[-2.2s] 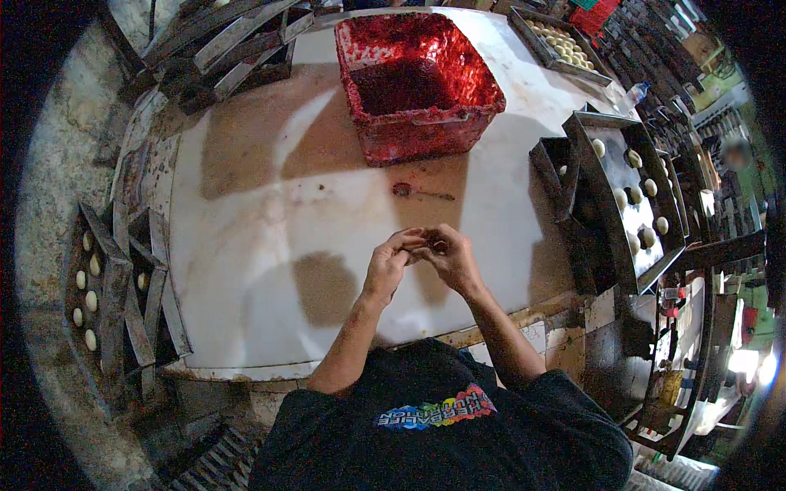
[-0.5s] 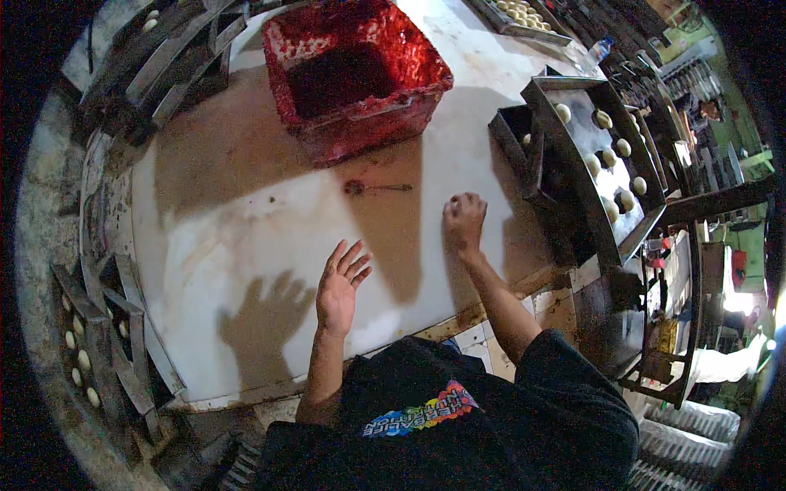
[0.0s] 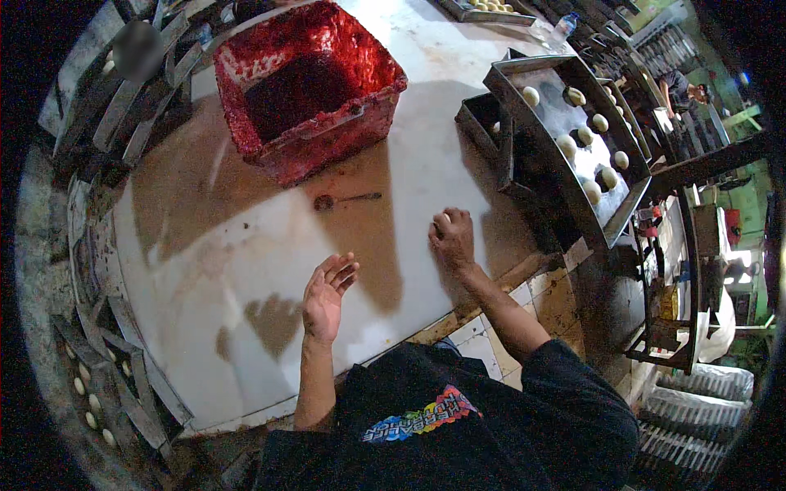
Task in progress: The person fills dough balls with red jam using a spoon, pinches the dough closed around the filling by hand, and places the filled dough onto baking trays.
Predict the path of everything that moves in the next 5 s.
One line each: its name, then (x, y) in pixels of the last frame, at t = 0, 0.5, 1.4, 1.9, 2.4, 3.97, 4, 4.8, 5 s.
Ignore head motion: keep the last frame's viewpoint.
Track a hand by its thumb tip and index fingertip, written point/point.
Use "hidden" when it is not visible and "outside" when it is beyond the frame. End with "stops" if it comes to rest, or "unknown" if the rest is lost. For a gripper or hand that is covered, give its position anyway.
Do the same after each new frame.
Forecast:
round dough ball: (442, 222) (515, 181) (621, 121) (576, 86) stops
pale dough ball: (574, 96) (574, 96) (552, 49) (355, 208) (407, 234) (304, 227) (307, 220) (311, 208) (317, 223)
jam-stained metal spoon: (344, 199) (344, 199) (344, 199) (344, 199) (344, 199) hidden hidden (350, 172) (346, 184)
left hand: (317, 276)/(336, 258) (429, 175)/(433, 164) (549, 44)/(546, 43) (339, 215)/(349, 194) (418, 233)/(415, 224) (303, 227)/(299, 215) (305, 218)/(303, 207) (293, 231)/(302, 202) (311, 260)/(308, 219)
right hand: (436, 221)/(439, 215) (440, 259)/(434, 243) (618, 125)/(613, 110) (597, 60)/(596, 51) (404, 202)/(382, 204) (343, 98)/(336, 103) (349, 97)/(345, 103) (370, 177)/(362, 175) (361, 187)/(356, 183)

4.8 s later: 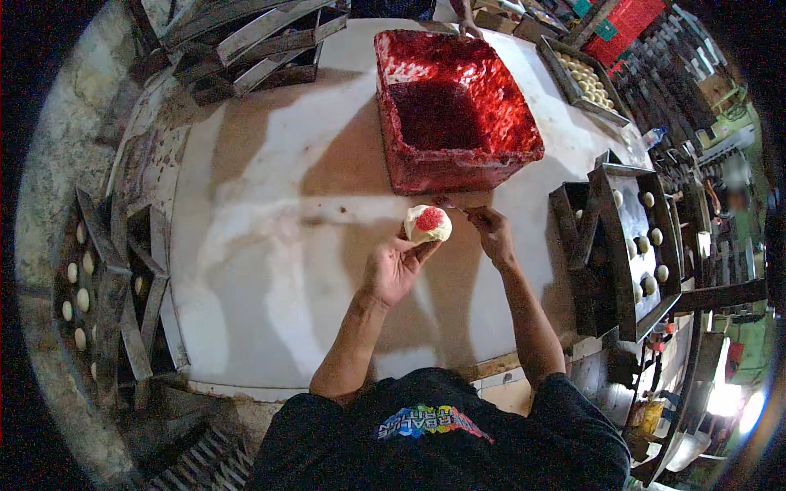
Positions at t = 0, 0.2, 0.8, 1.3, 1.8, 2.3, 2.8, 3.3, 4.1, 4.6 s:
pale dough ball: (427, 225) (429, 240) (476, 282) (530, 346) (529, 370) (495, 359) (438, 309) (442, 309) (449, 307) (476, 314)
jam-stained metal spoon: (457, 206) (445, 215) (447, 225) stops
left hand: (407, 238)/(423, 216) (415, 270)/(425, 233) (480, 294)/(479, 277) (531, 359)/(534, 342) (534, 379)/(536, 366) (498, 368)/(511, 357) (438, 316)/(438, 300) (436, 308)/(445, 300) (446, 319)/(450, 299) (444, 326)/(436, 288)
right hand: (472, 218)/(466, 214) (457, 223)/(454, 218) (514, 297)/(499, 286) (541, 370)/(552, 357) (546, 388)/(557, 379) (512, 366)/(517, 357) (456, 322)/(456, 318) (448, 309)/(456, 302) (463, 310)/(479, 297) (469, 318)/(488, 299)

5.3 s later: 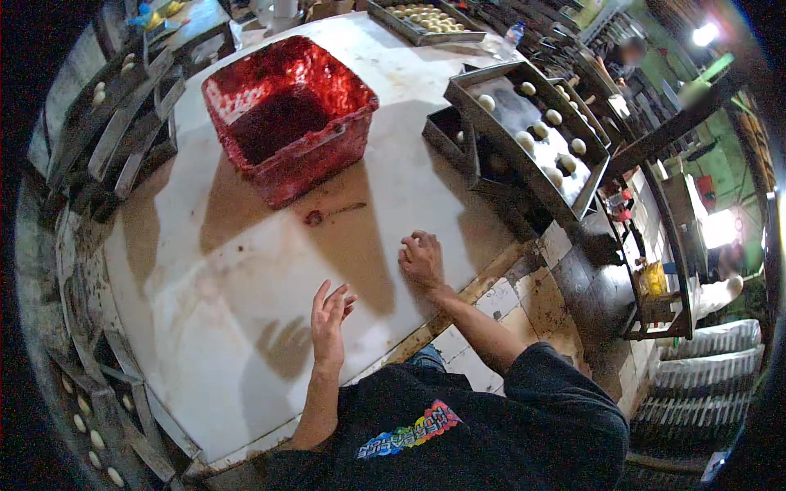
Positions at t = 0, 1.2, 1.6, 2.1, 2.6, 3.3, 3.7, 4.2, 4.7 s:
pale dough ball: (407, 254) (514, 97) (505, 95) (505, 95) (505, 95) (505, 95) (505, 95) (505, 95) hidden
jam-stained metal spoon: (333, 211) (333, 211) (330, 215) (331, 218) (533, 109) (545, 162) (495, 163) (328, 250) hidden
left hand: (338, 298)/(329, 283) (404, 256)/(406, 250) (412, 264)/(418, 258) (335, 303)/(342, 294) (345, 292)/(351, 285) (441, 250)/(447, 243) (422, 268)/(429, 261) (373, 353)/(386, 350) (526, 455)/(518, 456)
right hand: (400, 257)/(402, 246) (495, 83)/(496, 70) (378, 215)/(370, 209) (348, 220)/(342, 216) (537, 129)/(534, 125) (561, 170)/(559, 168) (522, 179)/(512, 170) (346, 275)/(343, 263) outside

